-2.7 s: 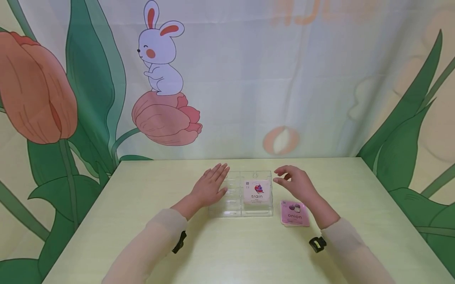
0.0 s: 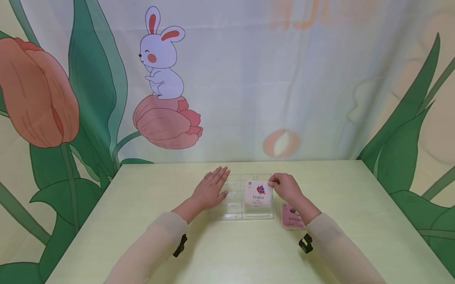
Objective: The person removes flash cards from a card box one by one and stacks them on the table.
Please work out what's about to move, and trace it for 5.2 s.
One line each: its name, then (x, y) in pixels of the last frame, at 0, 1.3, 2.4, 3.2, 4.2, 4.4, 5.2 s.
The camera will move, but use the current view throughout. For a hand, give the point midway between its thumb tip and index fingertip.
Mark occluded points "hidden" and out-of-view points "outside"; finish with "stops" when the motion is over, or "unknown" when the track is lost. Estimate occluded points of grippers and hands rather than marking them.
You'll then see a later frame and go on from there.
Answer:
train flash card: (259, 193) (260, 187) (263, 178) (267, 171) (284, 172) (287, 173) (297, 186)
right hand: (260, 179) (260, 172) (265, 164) (268, 158) (284, 158) (287, 160) (296, 171)

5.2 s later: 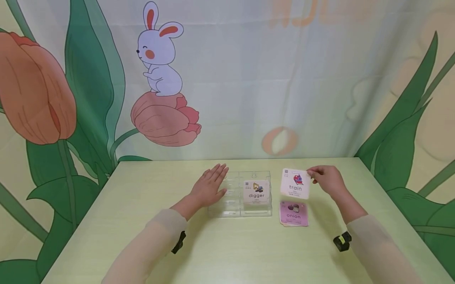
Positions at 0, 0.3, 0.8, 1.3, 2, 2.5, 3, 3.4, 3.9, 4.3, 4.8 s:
train flash card: (295, 184) (296, 192) (296, 205) (295, 208) (293, 210) (293, 211) (292, 212) stops
right hand: (294, 169) (295, 177) (292, 187) (290, 190) (288, 194) (288, 195) (288, 195) (288, 196) (291, 188) (294, 183) (292, 179)

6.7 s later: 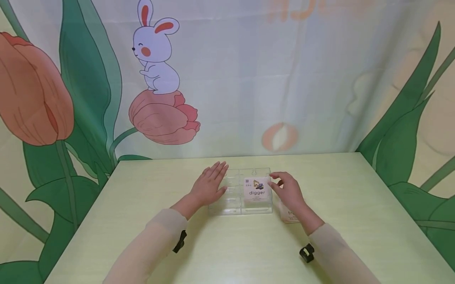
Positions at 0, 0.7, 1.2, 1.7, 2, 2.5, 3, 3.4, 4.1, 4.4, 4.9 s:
digger flash card: (257, 189) (257, 189) (258, 189) (257, 188) (257, 187) (258, 184) (259, 180) (260, 176) (262, 168) (265, 164) (271, 164)
right hand: (261, 175) (257, 175) (258, 175) (258, 174) (258, 174) (259, 170) (261, 166) (262, 162) (264, 156) (267, 154) (273, 153)

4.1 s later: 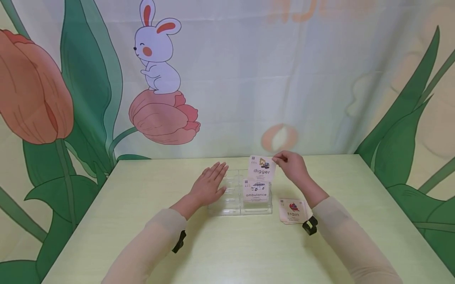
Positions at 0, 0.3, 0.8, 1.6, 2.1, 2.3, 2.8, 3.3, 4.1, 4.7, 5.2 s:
digger flash card: (262, 169) (264, 165) (271, 165) (287, 168) (291, 178) (293, 182) (296, 192) (295, 198) (292, 206) stops
right hand: (264, 157) (267, 155) (273, 154) (288, 156) (291, 164) (292, 167) (294, 176) (293, 181) (288, 189) (287, 192) (287, 193)

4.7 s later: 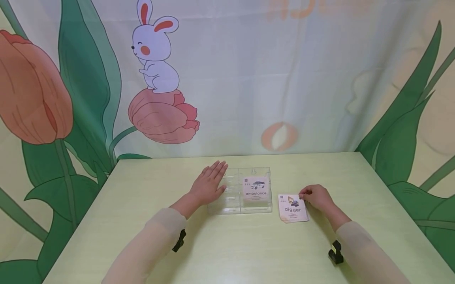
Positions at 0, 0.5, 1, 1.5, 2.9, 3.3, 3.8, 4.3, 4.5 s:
right hand: (288, 190) (288, 192) (288, 191) (289, 192) (293, 182) (292, 181) (289, 177) (286, 176) (284, 176)

